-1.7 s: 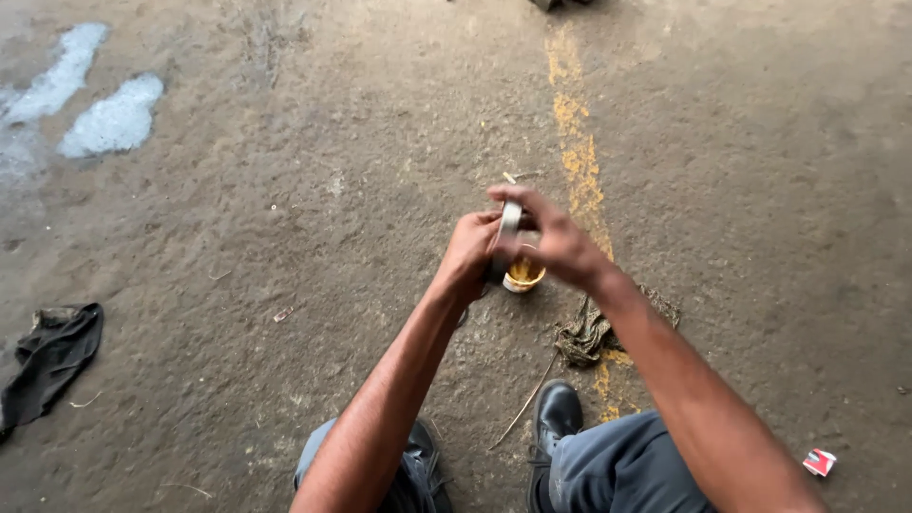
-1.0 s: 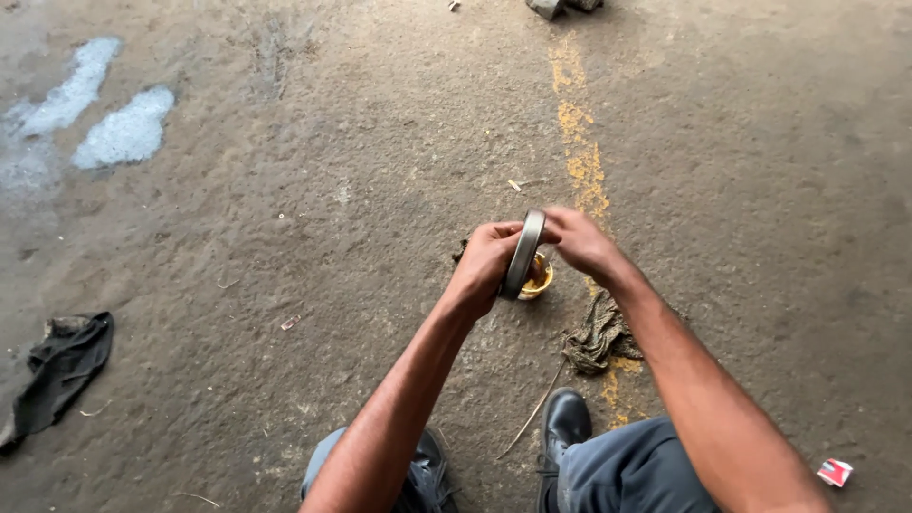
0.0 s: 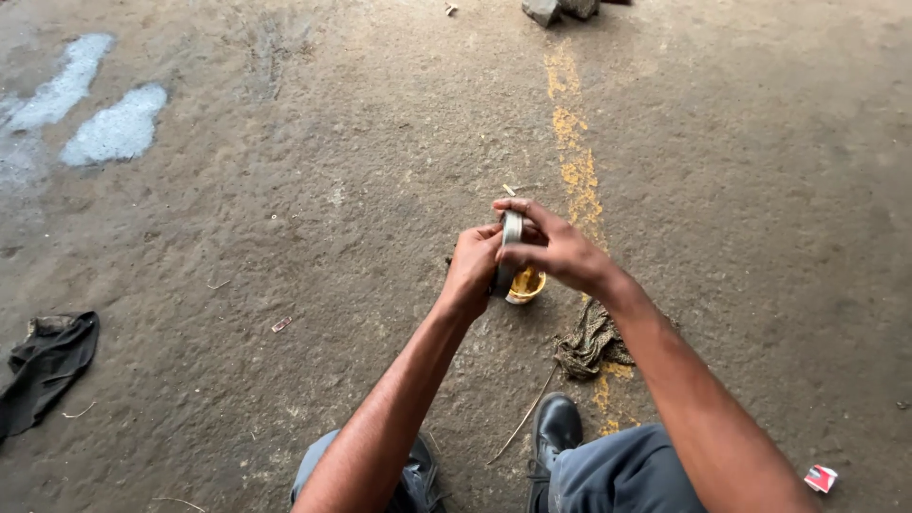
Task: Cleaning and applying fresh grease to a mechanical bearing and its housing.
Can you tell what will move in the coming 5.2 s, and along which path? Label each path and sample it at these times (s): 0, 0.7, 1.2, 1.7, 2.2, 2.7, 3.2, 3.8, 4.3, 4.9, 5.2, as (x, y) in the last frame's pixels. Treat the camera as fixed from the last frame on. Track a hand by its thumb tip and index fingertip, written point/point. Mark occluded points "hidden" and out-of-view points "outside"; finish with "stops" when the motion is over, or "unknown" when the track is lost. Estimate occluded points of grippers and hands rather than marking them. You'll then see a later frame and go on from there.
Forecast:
steel ball bearing: (507, 254) (508, 254) (504, 253) (502, 242) (489, 238) (480, 236) (478, 232) (473, 230) (434, 216) (465, 223) (468, 226)
left hand: (514, 230)/(531, 232) (515, 230)/(530, 232) (512, 224)/(528, 228) (510, 225)/(531, 219) (489, 212)/(504, 207) (480, 210)/(494, 207) (469, 207)/(489, 199) (465, 200)/(484, 202) (419, 192)/(430, 180) (464, 210)/(481, 196) (464, 201)/(484, 191)
right hand: (500, 255)/(498, 206) (500, 259)/(497, 208) (496, 275)/(491, 210) (561, 190)/(525, 206) (537, 237)/(501, 200) (513, 262)/(474, 230) (560, 235)/(516, 211) (552, 237)/(508, 207) (497, 292)/(460, 246) (527, 265)/(485, 234) (512, 265)/(467, 241)

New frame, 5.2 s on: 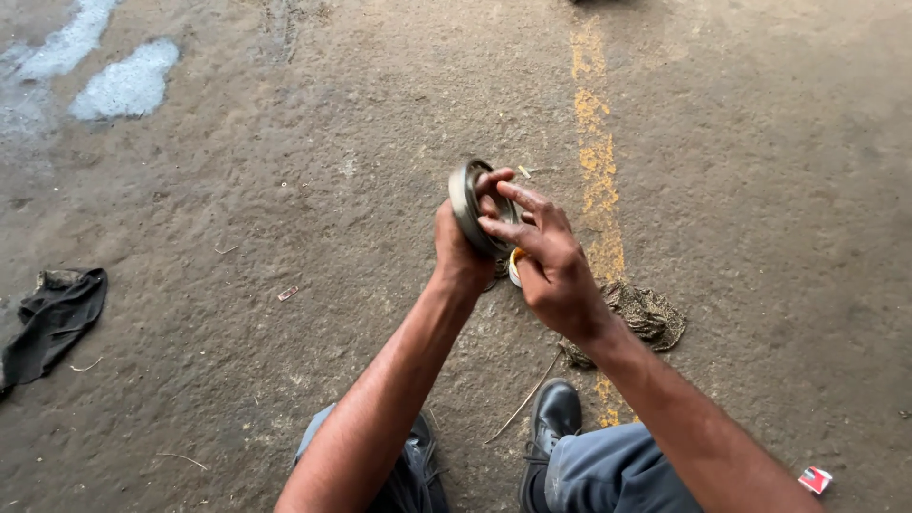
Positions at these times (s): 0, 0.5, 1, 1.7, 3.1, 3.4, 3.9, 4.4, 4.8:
steel ball bearing: (483, 209) (490, 217) (472, 207) (478, 211) (525, 227) (503, 209) (489, 189) (522, 216) (519, 230)
left hand: (481, 183)/(502, 174) (485, 185)/(512, 178) (458, 181)/(493, 168) (468, 181)/(489, 169) (487, 182)/(500, 217) (462, 176)/(485, 203) (460, 181)/(478, 190) (491, 187)/(509, 217) (489, 188)/(507, 228)
right hand: (529, 253)/(484, 226) (545, 235)/(499, 209) (557, 227)/(517, 210) (502, 257)/(508, 216) (585, 217)/(540, 185) (567, 221)/(534, 199) (522, 257)/(487, 213) (565, 223)/(537, 187) (537, 233)/(508, 215)

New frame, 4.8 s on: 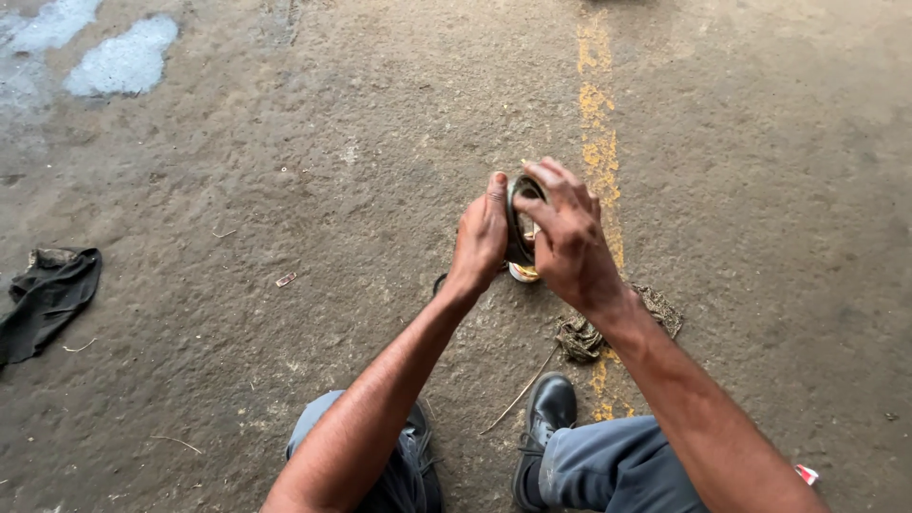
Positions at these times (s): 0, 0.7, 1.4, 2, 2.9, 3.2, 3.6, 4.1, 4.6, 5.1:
steel ball bearing: (524, 219) (489, 201) (515, 237) (497, 208) (422, 218) (433, 214) (463, 201) (506, 211) (557, 195) (506, 283)
dark greasy olive rag: (492, 258) (492, 258) (492, 258) (492, 258) (465, 231) (467, 204) (559, 110) (585, 209) (608, 215) (554, 256)
left hand: (496, 176)/(512, 217) (446, 162)/(486, 191) (484, 184)/(507, 218) (457, 169)/(488, 198) (383, 190)/(417, 208) (395, 186)/(426, 204) (419, 170)/(454, 184) (459, 164)/(487, 189) (433, 155)/(486, 151) (507, 182)/(530, 175)
right hand: (543, 223)/(515, 204) (539, 240)/(515, 235) (538, 221)/(513, 205) (549, 228)/(528, 215) (478, 263)/(478, 228) (479, 208)/(475, 206) (613, 80)/(593, 71) (587, 171)/(558, 168) (592, 172)/(566, 163) (517, 210)/(501, 233)

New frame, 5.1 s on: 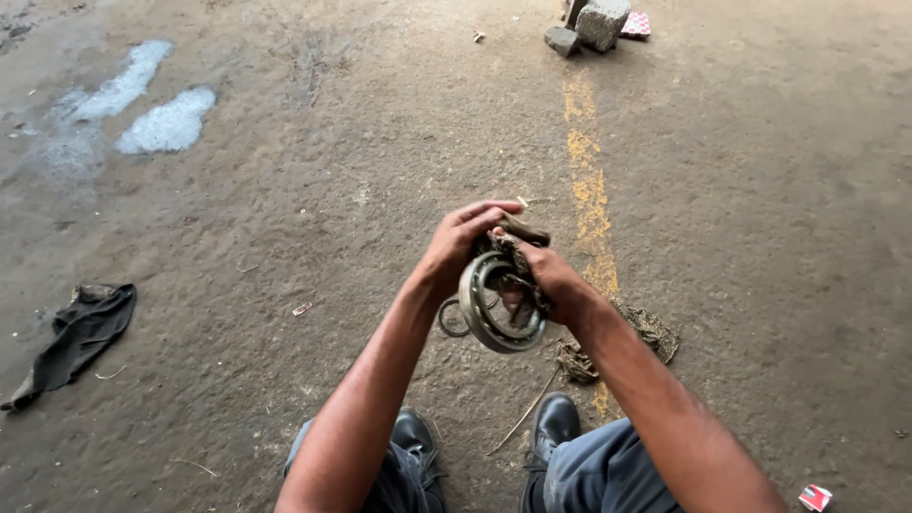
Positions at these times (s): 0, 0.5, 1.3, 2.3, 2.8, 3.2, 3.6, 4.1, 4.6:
steel ball bearing: (502, 302) (506, 290) (534, 265) (509, 306) (503, 338) (544, 278) (543, 263) (529, 247) (510, 259)
dark greasy olive rag: (522, 249) (530, 275) (550, 240) (517, 270) (507, 278) (553, 241) (564, 235) (559, 242) (523, 236)
left hand: (496, 211)/(518, 207) (476, 203)/(531, 209) (496, 225)/(546, 240) (499, 217)/(531, 241) (461, 193)/(493, 191) (460, 194)/(524, 185) (511, 207)/(536, 218) (479, 198)/(511, 218) (474, 196)/(492, 210)
right hand: (508, 237)/(496, 257) (517, 226)/(502, 240) (537, 205)/(530, 208) (506, 250)/(496, 252) (482, 278)/(479, 269) (546, 223)/(547, 226) (561, 209)/(548, 215) (568, 186)/(544, 213) (546, 205)/(526, 215)

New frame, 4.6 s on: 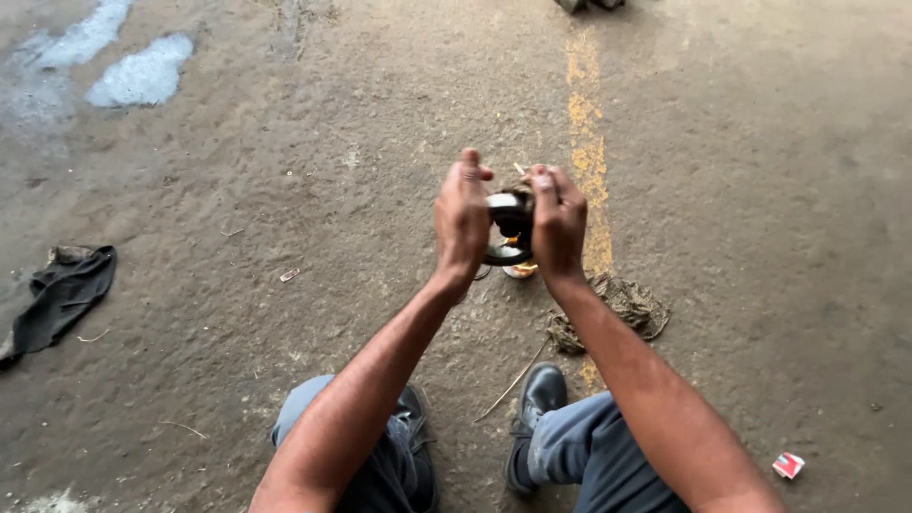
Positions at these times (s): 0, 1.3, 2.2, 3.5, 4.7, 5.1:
steel ball bearing: (507, 231) (501, 210) (483, 197) (505, 202) (496, 287) (545, 309)
dark greasy olive rag: (522, 207) (530, 198) (502, 188) (540, 203) (568, 251) (627, 238)
speckled patterned rag: (617, 311) (617, 311) (617, 311) (617, 311) (617, 311) (590, 180)
left hand: (470, 162)/(489, 178) (441, 157)/(474, 170) (420, 155)/(465, 164) (484, 164)/(489, 196) (476, 278)/(487, 289) (526, 296)/(533, 310)
right hand: (546, 173)/(525, 184) (551, 151)/(520, 176) (540, 160)/(513, 163) (529, 185)/(516, 185) (567, 292)/(574, 283) (622, 244)/(633, 246)

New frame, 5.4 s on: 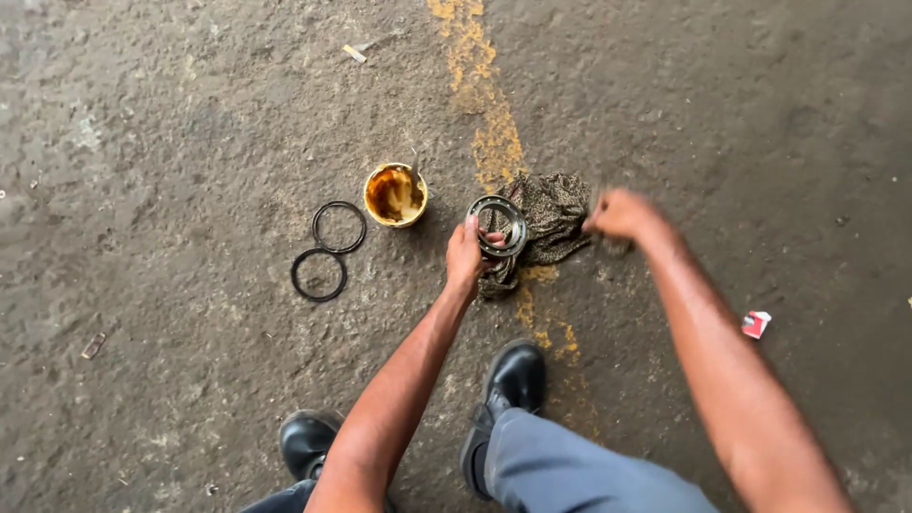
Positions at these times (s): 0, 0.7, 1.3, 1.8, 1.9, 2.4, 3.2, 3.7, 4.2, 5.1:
steel ball bearing: (496, 227) (457, 220) (450, 208) (459, 204) (458, 201) (453, 192) (445, 196) (448, 202) (451, 187) (451, 187)
dark greasy olive rag: (614, 239) (569, 296) stops
speckled patterned rag: (544, 221) (547, 226) (525, 212) (514, 210) (512, 210) (501, 210) (501, 210) (510, 208) (501, 225) hidden
left hand: (470, 217)/(484, 230) (456, 212)/(449, 228) (465, 219)/(442, 217) (465, 222)/(445, 220) (463, 221)/(446, 217) (459, 211)/(446, 210) (458, 211)/(429, 197) (456, 216)/(437, 211) (446, 184)/(467, 201) outside/(195, 226)
right hand: (588, 222)/(595, 219) (522, 250)/(525, 243) (556, 183)/(565, 173) (543, 184)/(550, 177) (540, 184)/(548, 178) (526, 186)/(535, 177) (526, 185)/(533, 177) (538, 182)/(543, 175) (564, 152)/(551, 139) (140, 350)/(22, 281)

